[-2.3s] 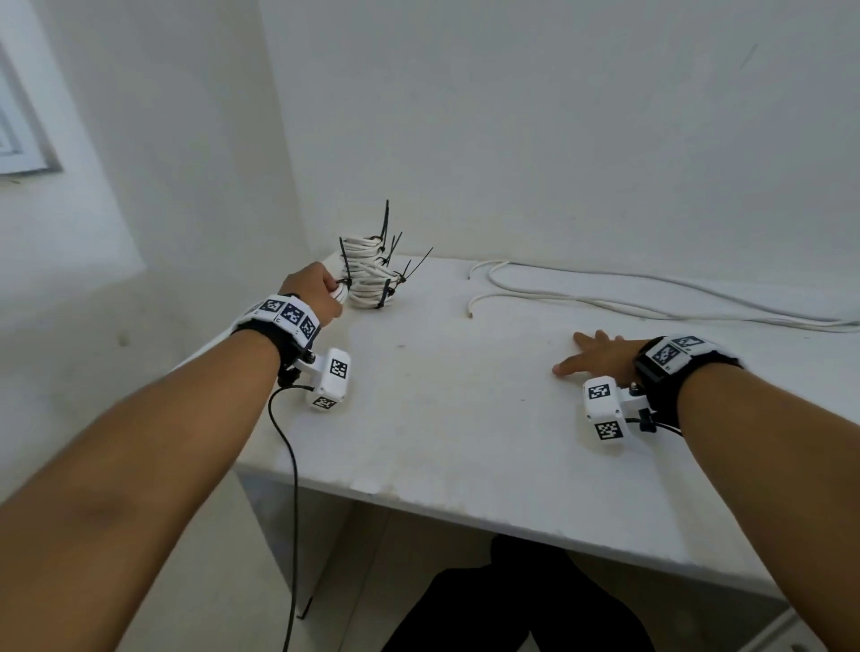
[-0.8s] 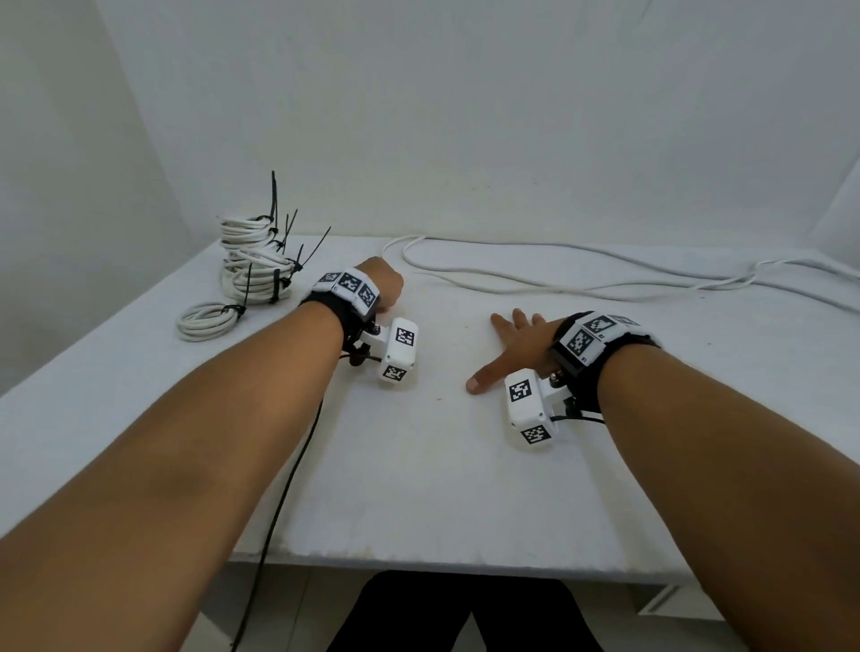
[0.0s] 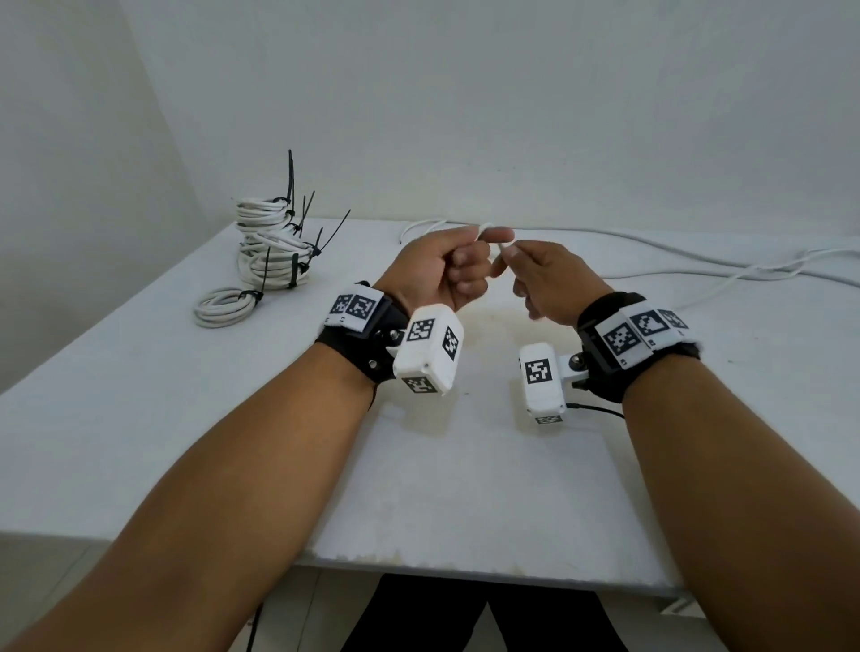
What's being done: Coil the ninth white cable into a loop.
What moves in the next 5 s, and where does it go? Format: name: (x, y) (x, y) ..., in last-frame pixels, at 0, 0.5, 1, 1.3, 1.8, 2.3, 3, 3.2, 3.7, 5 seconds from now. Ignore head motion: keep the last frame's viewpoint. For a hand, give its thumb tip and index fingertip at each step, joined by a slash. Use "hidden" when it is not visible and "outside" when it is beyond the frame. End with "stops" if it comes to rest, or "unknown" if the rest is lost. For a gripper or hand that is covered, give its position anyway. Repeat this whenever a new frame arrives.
white cable: (492, 237) (471, 292) (506, 281) (501, 279) (495, 256) (493, 297) (496, 273) (494, 273) (487, 312) (492, 302)
left hand: (480, 237)/(507, 244) (471, 256)/(478, 245) (496, 260)/(524, 282) (504, 268)/(523, 271) (489, 241)/(512, 234) (492, 255)/(512, 303) (498, 256)/(523, 261) (493, 249)/(514, 255) (496, 297)/(505, 320) (488, 279)/(501, 314)
right hand: (509, 245)/(497, 277) (480, 330)/(471, 335) (519, 264)/(519, 261) (529, 243)/(523, 265) (487, 295)/(489, 321) (501, 296)/(526, 288) (507, 291)/(531, 334) (499, 316)/(489, 323) (497, 306)/(531, 295) (505, 288)/(528, 284)

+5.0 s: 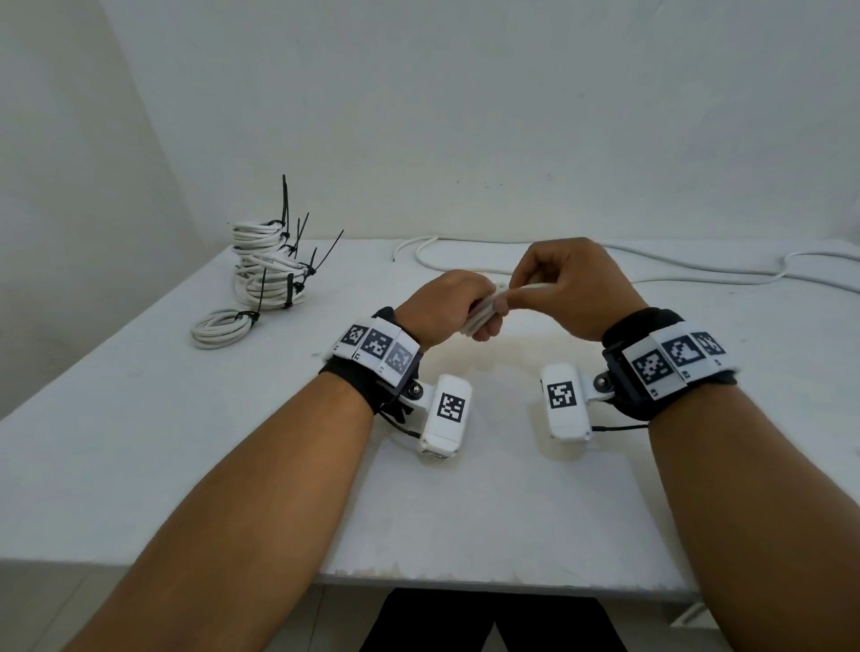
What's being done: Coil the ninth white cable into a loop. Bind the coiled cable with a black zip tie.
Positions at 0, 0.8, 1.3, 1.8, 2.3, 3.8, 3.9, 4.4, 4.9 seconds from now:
white cable: (482, 312) (486, 268) (473, 287) (474, 293) (479, 297) (495, 304) (521, 316) (720, 353) outside
left hand: (479, 291)/(493, 324) (464, 238)/(484, 268) (462, 247)/(464, 247) (474, 250)/(480, 250) (480, 260)/(487, 252) (488, 270)/(513, 269) (511, 277)/(541, 280) (718, 311)/(751, 326) outside
right hand: (495, 299)/(518, 294) (494, 256)/(507, 276) (473, 280)/(504, 301) (479, 283)/(496, 302) (479, 283)/(491, 294) (502, 298)/(513, 316) (533, 309)/(541, 333) (776, 328)/(758, 372) outside

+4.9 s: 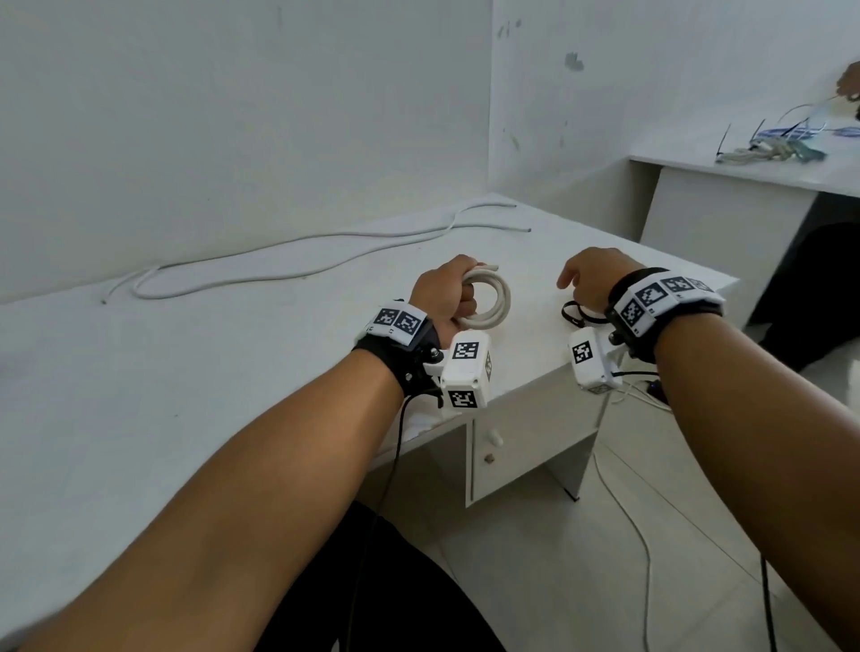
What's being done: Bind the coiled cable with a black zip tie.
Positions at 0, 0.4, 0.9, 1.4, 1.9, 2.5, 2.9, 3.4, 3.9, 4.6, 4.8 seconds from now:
white cable: (486, 297) (477, 301) (384, 292) (230, 311) (196, 337) (153, 320) (179, 336) (173, 334) (181, 333) (157, 327) (167, 330)
black zip tie: (572, 316) (563, 318) (490, 279) (260, 268) (166, 339) (103, 286) (164, 283) (171, 301) (177, 301) (161, 297) (170, 295)
left hand: (473, 271)/(495, 274) (462, 274)/(476, 276) (378, 265)/(400, 268) (246, 278)/(237, 292) (218, 302)/(228, 294) (172, 293)/(178, 300) (198, 291)/(205, 291) (194, 296)/(194, 308) (197, 287)/(212, 287) (177, 286)/(192, 293) (187, 291)/(203, 298)
right hand: (583, 287)/(558, 287) (565, 311)/(553, 312) (483, 272)/(481, 274) (302, 246)/(304, 248) (228, 313)/(228, 313) (186, 335)/(180, 326) (198, 292)/(195, 294) (196, 290)/(190, 297) (208, 287)/(209, 299) (185, 288)/(177, 299) (189, 273)/(195, 299)

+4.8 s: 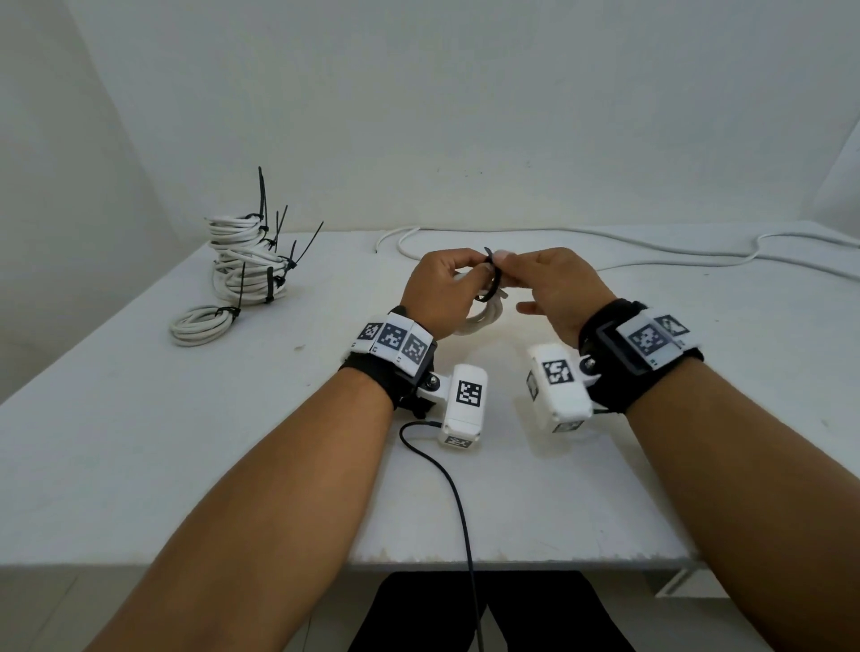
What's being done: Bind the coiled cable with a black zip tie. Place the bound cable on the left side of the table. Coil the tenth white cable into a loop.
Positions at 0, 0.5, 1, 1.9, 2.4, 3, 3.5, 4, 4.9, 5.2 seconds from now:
white cable: (484, 311) (507, 324) (507, 326) (352, 288) (192, 290) (199, 308) stops
black zip tie: (492, 274) (519, 282) (523, 269) (354, 242) (207, 255) (241, 289) stops
white cable: (618, 266) (618, 266) (618, 266) (618, 266) (618, 266) (618, 266) (618, 266) (599, 267) (492, 251) (485, 237)
left hand: (485, 268)/(496, 280) (507, 275)/(527, 292) (515, 274)/(522, 297) (357, 294)/(346, 278) (206, 297)/(196, 285) (219, 261)/(226, 273) (419, 259)/(431, 260) (416, 279)/(418, 274) (469, 253)/(476, 276) (466, 261)/(491, 279)
right hand: (497, 251)/(488, 279) (527, 248)/(535, 257) (521, 248)/(512, 270) (486, 350)/(509, 304) (490, 349)/(512, 303) (490, 349)/(512, 302) (493, 349)/(535, 293) (506, 354)/(535, 293) (490, 254)/(484, 259) (524, 226)/(524, 237)

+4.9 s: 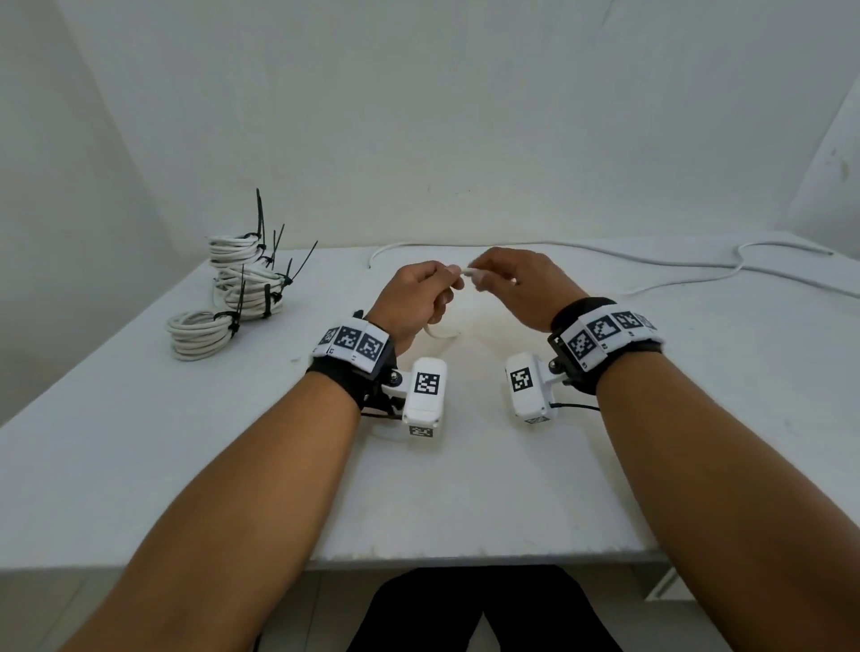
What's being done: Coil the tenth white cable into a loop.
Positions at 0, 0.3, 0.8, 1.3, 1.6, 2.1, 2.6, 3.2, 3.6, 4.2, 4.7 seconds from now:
white cable: (466, 272) (464, 259) (466, 286) (455, 307) (457, 331) (464, 277) (446, 288) (466, 281) (458, 274) (456, 302) (450, 266)
left hand: (452, 270)/(459, 291) (449, 278)/(473, 295) (469, 264)/(486, 272) (460, 294)/(469, 298) (466, 309)/(482, 340) (465, 259)/(502, 265) (462, 284)/(462, 293) (462, 249)/(488, 277) (435, 249)/(477, 258) (459, 271)/(472, 320) (434, 247)/(469, 251)
right hand: (472, 271)/(467, 275) (504, 244)/(505, 254) (491, 283)/(502, 305) (470, 330)/(468, 336) (472, 305)/(488, 300) (475, 275)/(488, 318) (460, 317)/(463, 322) (493, 249)/(489, 286) (453, 312)/(472, 345) (480, 276)/(493, 278) (452, 318)/(446, 336)

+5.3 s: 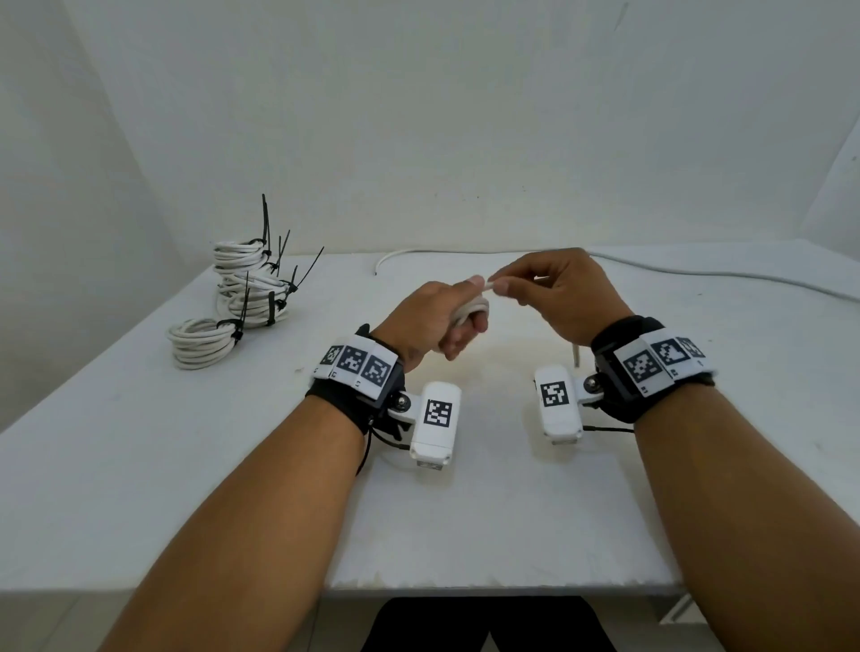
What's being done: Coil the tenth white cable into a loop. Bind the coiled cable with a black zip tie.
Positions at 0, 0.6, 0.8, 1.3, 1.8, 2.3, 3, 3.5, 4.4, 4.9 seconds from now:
white cable: (469, 308) (453, 280) (457, 283) (450, 317) (436, 271) (474, 290) (467, 289) (459, 315) (565, 338) (766, 367)
left hand: (479, 276)/(482, 331) (439, 247)/(470, 256) (466, 265)/(480, 279) (436, 250)/(446, 283) (397, 230)/(407, 272) (449, 247)/(440, 288) (446, 265)/(462, 296) (450, 266)/(467, 269) (577, 292)/(596, 310) (779, 305)/(744, 328)
right hand: (493, 281)/(490, 284) (466, 319)/(473, 345) (472, 332)/(483, 354) (463, 345)/(489, 363) (467, 292)/(464, 307) (518, 247)/(495, 269) (482, 279)/(496, 301) (472, 280)/(473, 309) (577, 315)/(596, 343) outside

